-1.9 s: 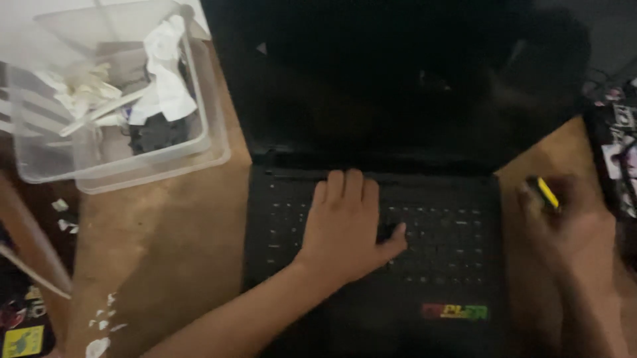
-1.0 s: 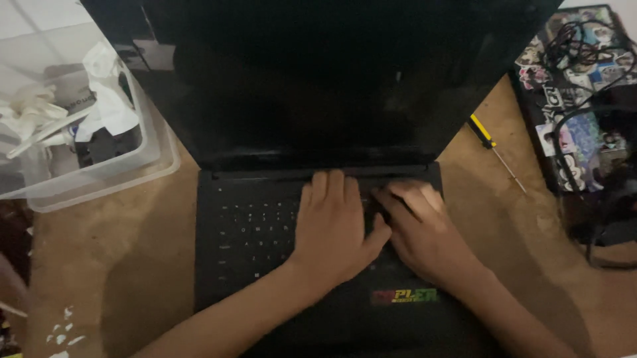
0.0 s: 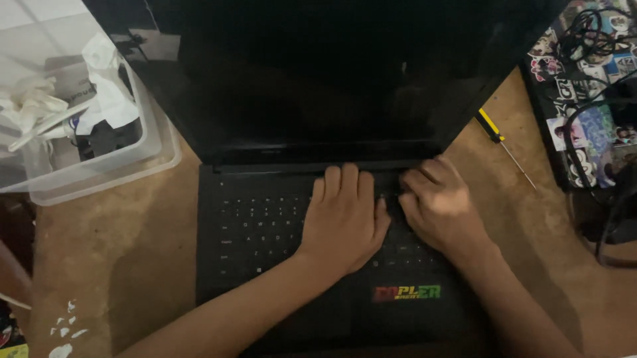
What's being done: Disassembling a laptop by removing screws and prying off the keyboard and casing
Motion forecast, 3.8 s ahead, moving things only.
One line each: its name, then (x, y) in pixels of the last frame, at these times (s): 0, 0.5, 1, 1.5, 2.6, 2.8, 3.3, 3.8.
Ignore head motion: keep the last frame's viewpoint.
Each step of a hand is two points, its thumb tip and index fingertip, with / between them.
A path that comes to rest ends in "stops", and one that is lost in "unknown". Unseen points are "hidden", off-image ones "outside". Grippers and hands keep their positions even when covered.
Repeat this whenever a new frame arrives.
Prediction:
left hand: (382, 202)/(364, 190) (389, 203)/(364, 189) (424, 204)/(406, 195) (431, 191)/(405, 187) (332, 199)/(312, 188) (292, 203)/(277, 190) (239, 195)/(231, 193) (237, 193)/(225, 200)
right hand: (409, 181)/(413, 195) (434, 185)/(434, 186) (434, 209)/(439, 222) (432, 219)/(438, 227) (352, 198)/(358, 191) (348, 201)/(354, 194) (357, 202)/(363, 192) (363, 204)/(364, 193)

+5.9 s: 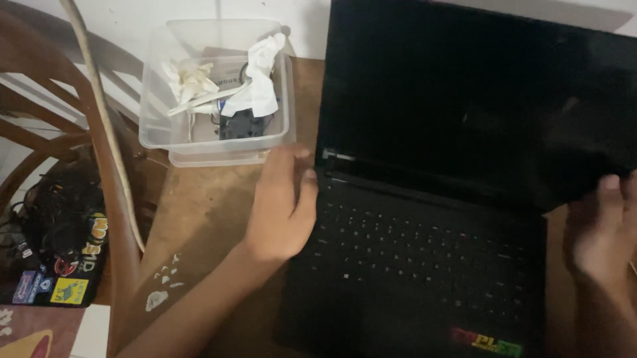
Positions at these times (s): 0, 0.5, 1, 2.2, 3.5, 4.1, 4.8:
black laptop: (433, 191) (435, 209) (429, 249) (433, 257) stops
left hand: (309, 175)/(310, 155) (304, 177)/(308, 158) (285, 202)/(310, 205) (409, 109)/(406, 108) (407, 118)/(409, 112) (414, 113)/(422, 110) (413, 110)/(416, 108)
right hand: outside/(624, 162) outside/(633, 178) unknown

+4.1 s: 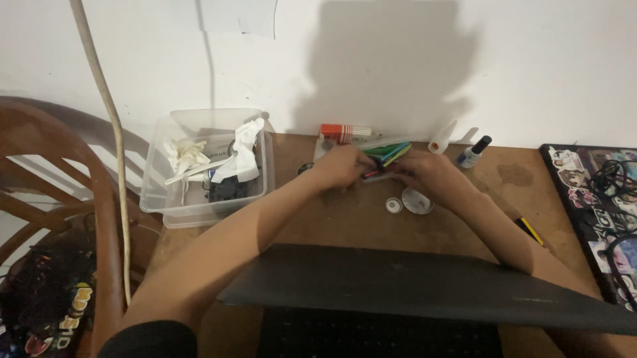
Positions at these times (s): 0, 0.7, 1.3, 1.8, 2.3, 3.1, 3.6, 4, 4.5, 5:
black laptop: (393, 295) (393, 295) (393, 295) (393, 295) (393, 295) (393, 295) (393, 295) (385, 288) (381, 267) (383, 261)
left hand: (369, 170)/(377, 168) (366, 168)/(369, 166) (364, 165)/(363, 162) (370, 168)/(359, 159) (369, 164)/(351, 150) (369, 166)/(358, 153) (151, 255)/(125, 283) (320, 350)/(268, 288) outside/(270, 289) (293, 324)/(263, 292)
right hand: (395, 176)/(395, 171) (395, 174)/(392, 171) (388, 174)/(380, 163) (386, 174)/(378, 167) (387, 174)/(382, 168) (393, 178)/(383, 170) (569, 259)/(539, 253) (598, 278)/(550, 247) (559, 203)/(525, 182) (544, 228)/(525, 250)

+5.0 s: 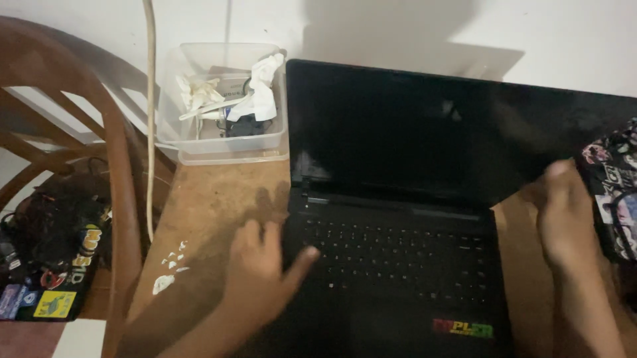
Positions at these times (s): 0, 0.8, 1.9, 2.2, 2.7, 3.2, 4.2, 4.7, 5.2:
black laptop: (396, 204) (396, 184) (394, 173) stops
small blue pry pick: hidden hidden (372, 199) (391, 186) (402, 189) (384, 185) (366, 185) (388, 185) (370, 184)
left hand: (313, 251)/(283, 223) (293, 170)/(275, 188) (345, 213)/(339, 170) (363, 224)/(341, 181) (392, 213)/(368, 184) (386, 213)/(360, 187) (341, 224)/(319, 176) (391, 217)/(356, 188) (369, 223)/(344, 180)
right hand: (564, 168)/(540, 191) (489, 204)/(490, 215) (379, 208)/(374, 201) (398, 194)/(388, 184) (410, 192)/(396, 183) (394, 187)/(382, 181) (372, 187)/(363, 180) (392, 186)/(385, 182) (372, 178)/(367, 174)

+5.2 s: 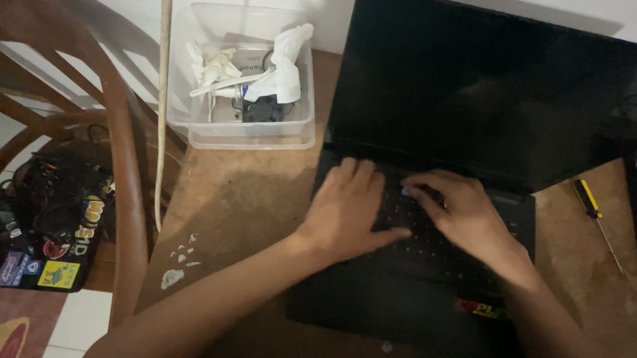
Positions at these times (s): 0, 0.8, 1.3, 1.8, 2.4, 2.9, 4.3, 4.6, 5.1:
small blue pry pick: (406, 191) (379, 185) (361, 184) (340, 181) (335, 178) (330, 182) (381, 199) (438, 206) (430, 188)
left hand: (402, 237)/(376, 185) (378, 221)/(353, 190) (352, 228)/(324, 173) (351, 241)/(315, 181) (361, 251)/(319, 181) (362, 265)/(313, 185) (349, 277)/(328, 184) (392, 255)/(374, 191) (426, 241)/(382, 191)
right hand: (410, 186)/(403, 179) (385, 181)/(374, 174) (367, 180)/(356, 172) (344, 180)/(335, 174) (335, 177)/(324, 175) (329, 180)/(321, 183) (390, 204)/(378, 192) (443, 206)/(437, 192) (432, 186)/(427, 174)

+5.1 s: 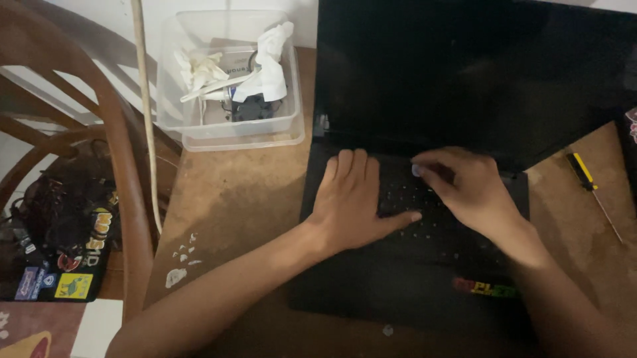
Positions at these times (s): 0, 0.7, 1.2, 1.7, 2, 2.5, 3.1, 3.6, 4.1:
small blue pry pick: (416, 170) (505, 191) (490, 189) (524, 215) (523, 235) (520, 247) (519, 272) (516, 278) (515, 278)
left hand: (415, 221)/(371, 177) (436, 219)/(392, 176) (485, 220)/(452, 177) (514, 212)/(484, 190) (529, 213)/(495, 195) (524, 213)/(497, 192) (527, 210)/(493, 193) stops
right hand: (417, 167)/(413, 157) (511, 191)/(506, 185) (494, 190)/(488, 184) (529, 214)/(523, 206) (527, 236)/(525, 237) (525, 249)/(519, 240) (522, 271)/(519, 267) (521, 276)/(521, 274) (520, 276)/(523, 276)

